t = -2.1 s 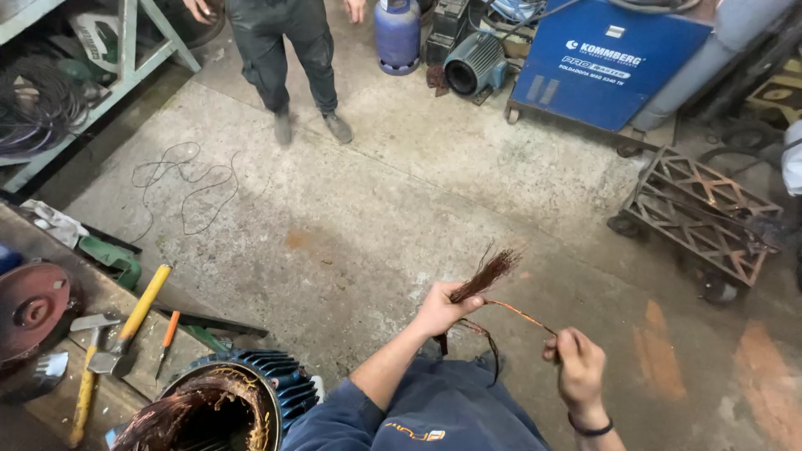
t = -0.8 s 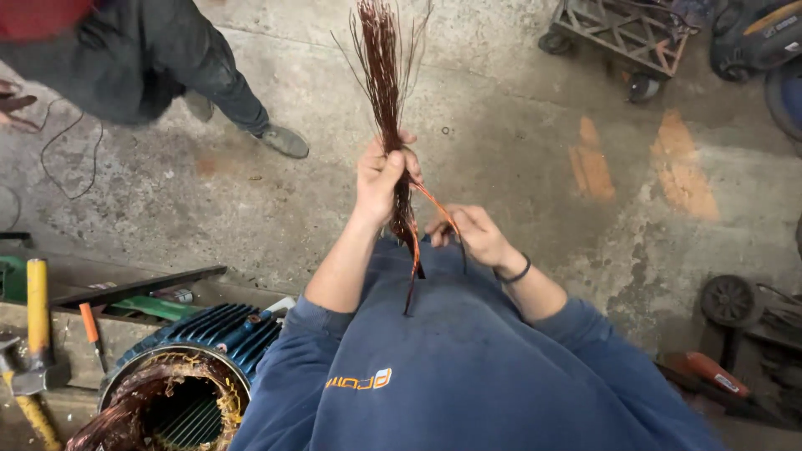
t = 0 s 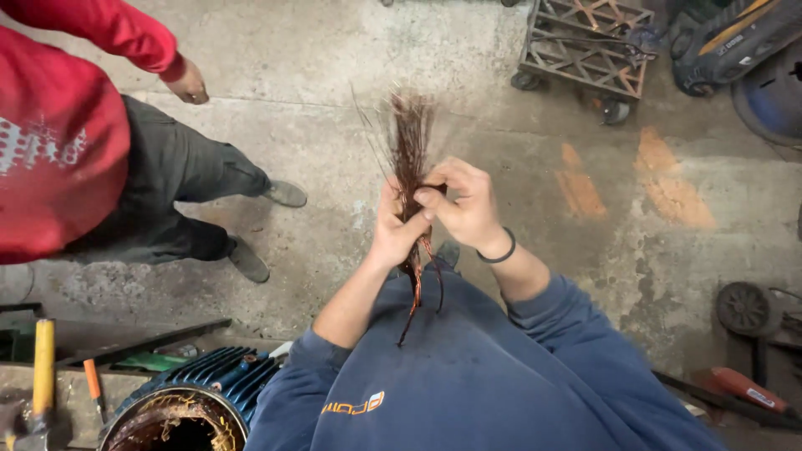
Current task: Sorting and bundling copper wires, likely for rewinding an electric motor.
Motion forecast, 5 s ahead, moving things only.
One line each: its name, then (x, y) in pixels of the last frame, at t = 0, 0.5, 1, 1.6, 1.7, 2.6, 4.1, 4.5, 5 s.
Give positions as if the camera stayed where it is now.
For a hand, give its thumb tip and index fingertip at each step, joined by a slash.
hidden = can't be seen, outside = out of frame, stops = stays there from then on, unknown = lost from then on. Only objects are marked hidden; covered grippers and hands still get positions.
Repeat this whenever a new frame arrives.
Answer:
bundle of copper wires: (411, 207) (400, 201) (396, 198) (398, 201) (401, 203) (388, 203) (398, 213) (404, 219) (408, 221)
left hand: (431, 211)/(417, 183) (414, 194)/(412, 187) (406, 190)/(408, 181) (412, 192)/(413, 185) (417, 196)/(417, 191) (407, 190)/(415, 188) (409, 195)/(417, 192) (417, 201)/(426, 199) (423, 205)/(431, 202)
right hand: (419, 193)/(428, 181) (429, 182)/(435, 180) (440, 175)/(437, 177) (433, 183)/(438, 175) (438, 178)/(442, 171) (639, 117)/(599, 125) (465, 181)/(450, 169) (436, 179)/(435, 172) (446, 172)/(447, 174)

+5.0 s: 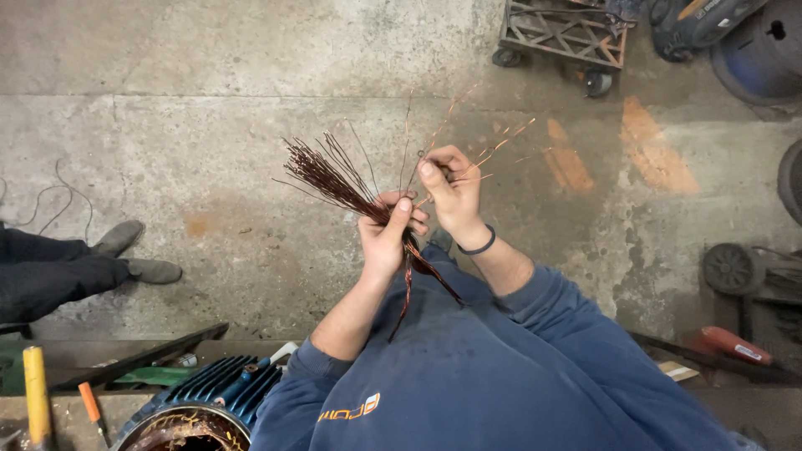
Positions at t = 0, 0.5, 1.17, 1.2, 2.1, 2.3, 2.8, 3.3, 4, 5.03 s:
bundle of copper wires: (390, 218) (389, 218) (392, 221) (393, 221) (389, 215) (389, 215) (391, 216) (389, 217) (368, 211) (411, 215)
left hand: (404, 201)/(413, 196) (402, 201)/(409, 196) (411, 204)/(418, 203) (412, 204)/(419, 203) (403, 200)/(415, 193) (402, 200)/(414, 199) (407, 201)/(420, 199) (408, 202)/(421, 206) (386, 188)/(397, 188) (435, 231)/(435, 216)
right hand: (424, 166)/(426, 167) (443, 157)/(438, 163) (410, 187)/(401, 155) (407, 192)/(397, 158) (421, 180)/(419, 175) (419, 176)/(417, 172) (396, 201)/(386, 179) (388, 205)/(387, 199) (490, 157)/(473, 143) (466, 219)/(460, 216)

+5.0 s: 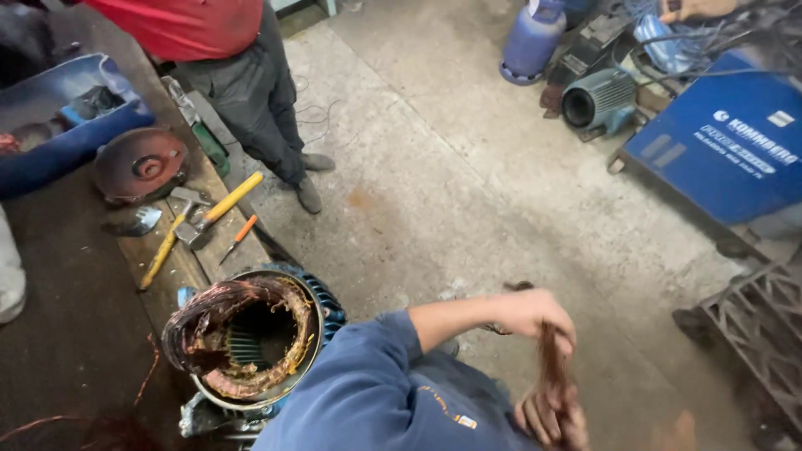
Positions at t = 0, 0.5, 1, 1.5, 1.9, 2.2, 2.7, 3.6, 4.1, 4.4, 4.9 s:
bundle of copper wires: (544, 328) (545, 306) (524, 293) (514, 283) (510, 284) (513, 281) (497, 266) (516, 292) (524, 303) (524, 293) (521, 297)
left hand: (562, 354)/(571, 345) (567, 327)/(570, 317) (550, 303)/(560, 293) (545, 293)/(544, 285) (543, 289)/(544, 284) (541, 289)/(540, 292) (517, 276)/(516, 278) (542, 301)/(547, 305) (534, 321)/(539, 324) (538, 298)/(550, 304) (539, 300)/(547, 305)
right hand: (579, 376)/(572, 370) (559, 372)/(544, 369) (579, 374)/(558, 375) (618, 391)/(598, 400) (591, 371)/(603, 359) (593, 364)/(600, 364) (575, 355)/(584, 361) (557, 312)/(568, 300) (551, 296)/(560, 302) stops

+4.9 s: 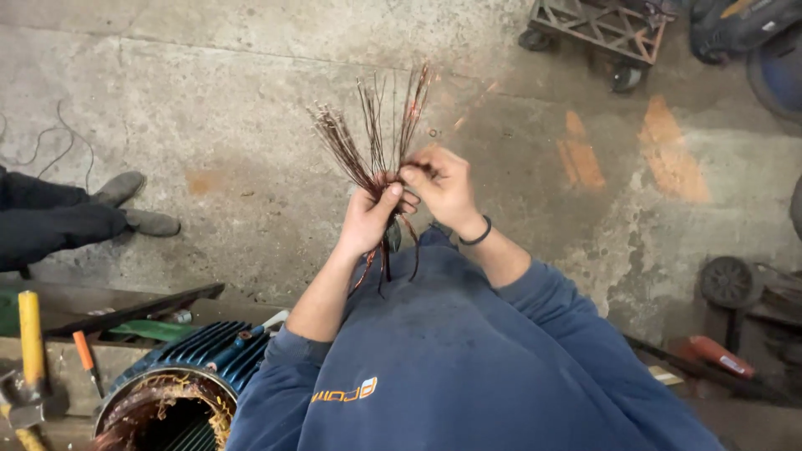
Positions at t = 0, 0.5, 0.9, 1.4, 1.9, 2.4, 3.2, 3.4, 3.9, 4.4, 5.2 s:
left hand: (398, 184)/(410, 178) (395, 182)/(402, 173) (389, 182)/(397, 176) (398, 185)/(399, 163) (393, 181)/(393, 161) (395, 177)/(397, 167) (391, 183)/(395, 171) (401, 184)/(407, 188) (404, 184)/(411, 184) (392, 179)/(399, 178) (394, 179)/(399, 178)
right hand: (409, 168)/(416, 162) (400, 170)/(407, 163) (406, 172)/(412, 172) (406, 162)/(398, 164) (411, 159)/(410, 159) (408, 158)/(406, 158) (407, 169)/(411, 169) (410, 174)/(414, 169) (426, 163)/(423, 161) (419, 170)/(416, 160) (410, 169)/(410, 167)

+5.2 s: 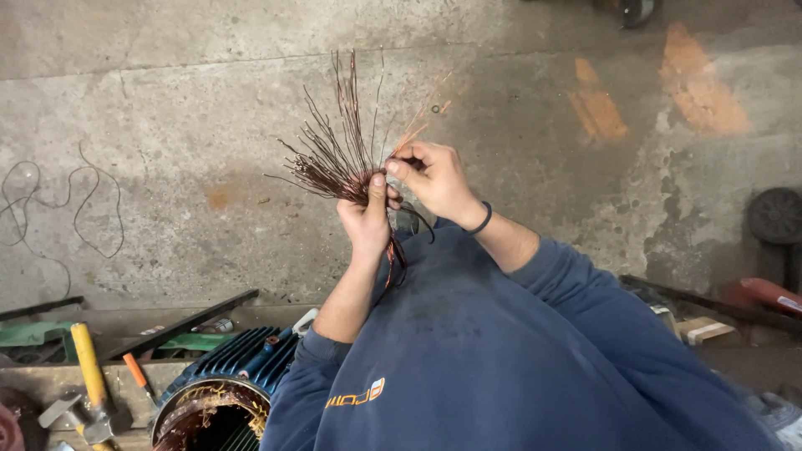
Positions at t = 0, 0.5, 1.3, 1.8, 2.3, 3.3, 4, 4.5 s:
right hand: (391, 165)/(393, 163) (423, 146)/(415, 141) (428, 137)/(421, 132) (416, 150)/(413, 150) (404, 154)/(402, 153) (410, 149)/(400, 120) (390, 157)/(382, 138) (392, 148)/(391, 144)

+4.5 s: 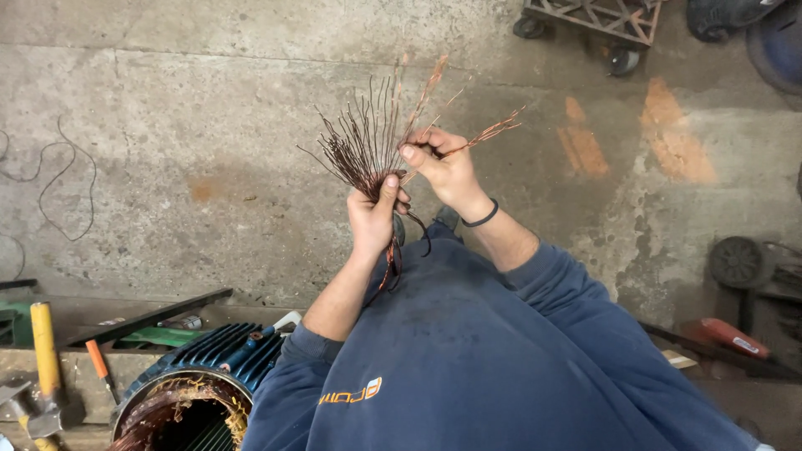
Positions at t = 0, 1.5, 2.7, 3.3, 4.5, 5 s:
bundle of copper wires: (381, 195) (386, 197) (388, 186) (374, 179) (364, 178) (359, 196)
left hand: (393, 179)/(401, 178) (398, 182)/(406, 182) (412, 173)/(417, 178) (391, 163)/(400, 167) (384, 166)/(388, 165) (386, 181)/(390, 178)
right hand: (407, 150)/(406, 146) (410, 145)/(411, 141) (437, 187)/(438, 175) (439, 211)/(431, 209) (456, 222)/(447, 219) (469, 221)/(454, 233)

